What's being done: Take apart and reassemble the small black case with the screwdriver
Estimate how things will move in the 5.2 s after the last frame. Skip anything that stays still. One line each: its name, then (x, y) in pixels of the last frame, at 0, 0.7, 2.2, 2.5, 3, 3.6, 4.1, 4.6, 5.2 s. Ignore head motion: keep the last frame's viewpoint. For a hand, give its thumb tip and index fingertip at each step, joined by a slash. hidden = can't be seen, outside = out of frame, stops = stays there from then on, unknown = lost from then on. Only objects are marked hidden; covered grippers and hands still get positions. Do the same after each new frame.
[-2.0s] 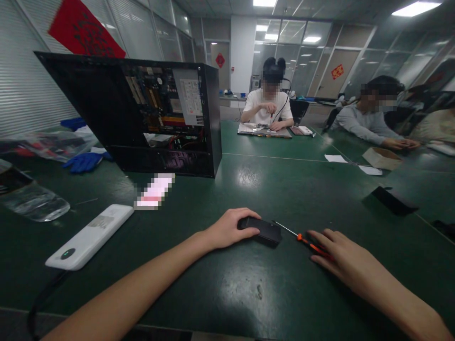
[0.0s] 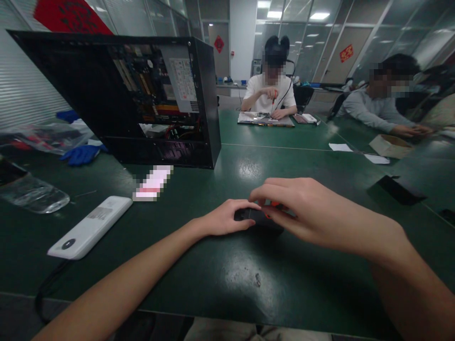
orange and black screwdriver: (269, 204) (273, 206) (280, 197) (293, 189) (289, 192) (289, 193) (288, 192) (288, 196) (286, 193)
thin black case cover: (252, 214) (249, 214) (260, 215) stops
right hand: (268, 213)/(256, 213) (263, 216)/(264, 211) (281, 203)/(270, 197) (297, 190)/(288, 184) (291, 192)/(283, 188) (290, 195)/(274, 192) (289, 197)/(272, 190) (286, 199)/(275, 193) (283, 189)/(274, 186)

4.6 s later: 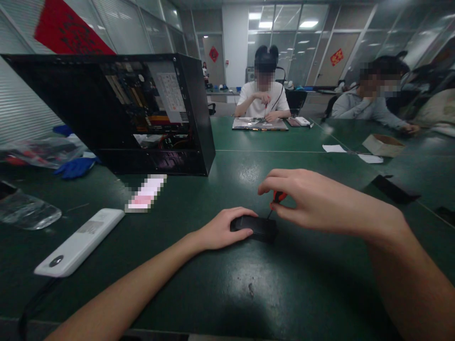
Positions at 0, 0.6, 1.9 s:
orange and black screwdriver: (276, 201) (274, 197) (276, 182)
right hand: (274, 204)/(263, 198) (271, 194)/(262, 191) (266, 187)/(263, 163)

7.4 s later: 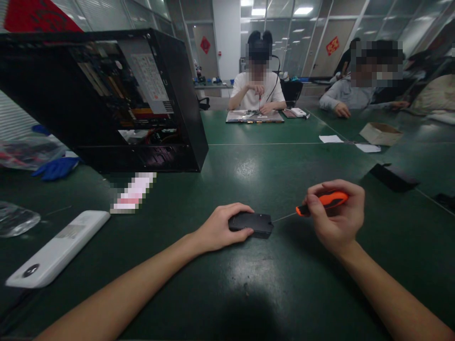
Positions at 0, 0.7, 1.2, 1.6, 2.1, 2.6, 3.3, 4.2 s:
orange and black screwdriver: (313, 207) (312, 206) (316, 219) (314, 225) (318, 222) (314, 221) (309, 227) (310, 212)
right hand: (308, 197)/(325, 185) (308, 196)/(324, 189) (314, 215)/(329, 217) (319, 232)/(325, 229) (311, 227)/(320, 232) (313, 226)/(322, 223) (302, 234)/(311, 236) (304, 220)/(314, 218)

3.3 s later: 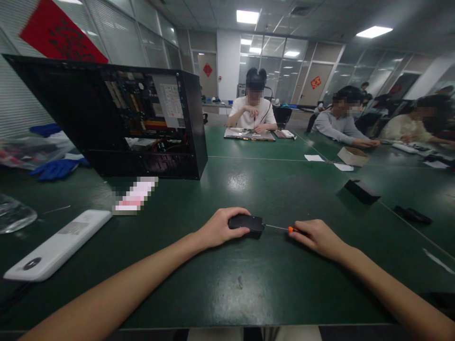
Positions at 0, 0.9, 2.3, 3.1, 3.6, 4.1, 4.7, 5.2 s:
orange and black screwdriver: (296, 230) (294, 215) (297, 231) (299, 230) (298, 224) (302, 231) (302, 232) (294, 227)
right hand: (290, 236)/(298, 240) (290, 221)/(299, 221) (291, 229)/(304, 238) (298, 232)/(305, 232) (295, 228)/(303, 227) (294, 235)/(302, 239) (294, 236)/(300, 239) (289, 232)/(293, 233)

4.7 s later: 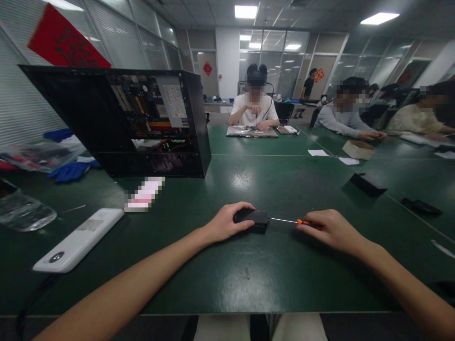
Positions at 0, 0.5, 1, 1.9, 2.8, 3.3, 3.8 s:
orange and black screwdriver: (305, 223) (297, 218) (297, 212) (263, 201) (258, 203) stops
small black case with green circuit board: (252, 223) (251, 224) (247, 224) (247, 224) (251, 221) (312, 218) (386, 214)
thin black case cover: (252, 216) (250, 215) (245, 211) (239, 206) (235, 208) (238, 210) (242, 216)
left hand: (253, 223)/(254, 211) (253, 226)/(253, 208) (243, 222)/(245, 208) (234, 198)/(236, 202) (231, 216)/(236, 199) (233, 216)/(236, 202) (235, 220)/(241, 205)
right hand: (298, 229)/(304, 232) (293, 224)/(297, 226) (291, 216)/(296, 221) (264, 208)/(267, 210) (254, 230)/(252, 213) unknown

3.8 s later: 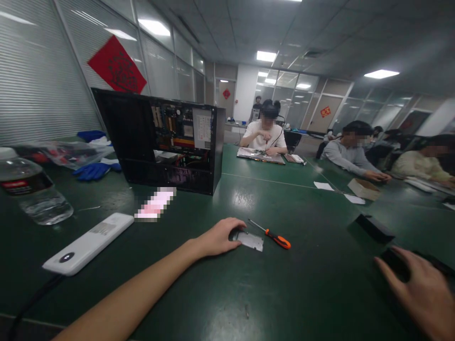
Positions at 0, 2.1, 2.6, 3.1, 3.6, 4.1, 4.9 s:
thin black case cover: (247, 240) (401, 255) (398, 254) (393, 252) stops
small black case: (374, 229) (374, 229) (374, 229) (374, 229) (372, 225) (299, 214) (254, 243)
left hand: (240, 243)/(247, 228) (245, 238)/(254, 235) (246, 239)/(254, 237) (246, 242)/(254, 241) (246, 240)/(253, 239) (246, 236)/(251, 216) (255, 254)/(258, 238)
right hand: (361, 260)/(365, 247) (408, 270)/(406, 263) unknown

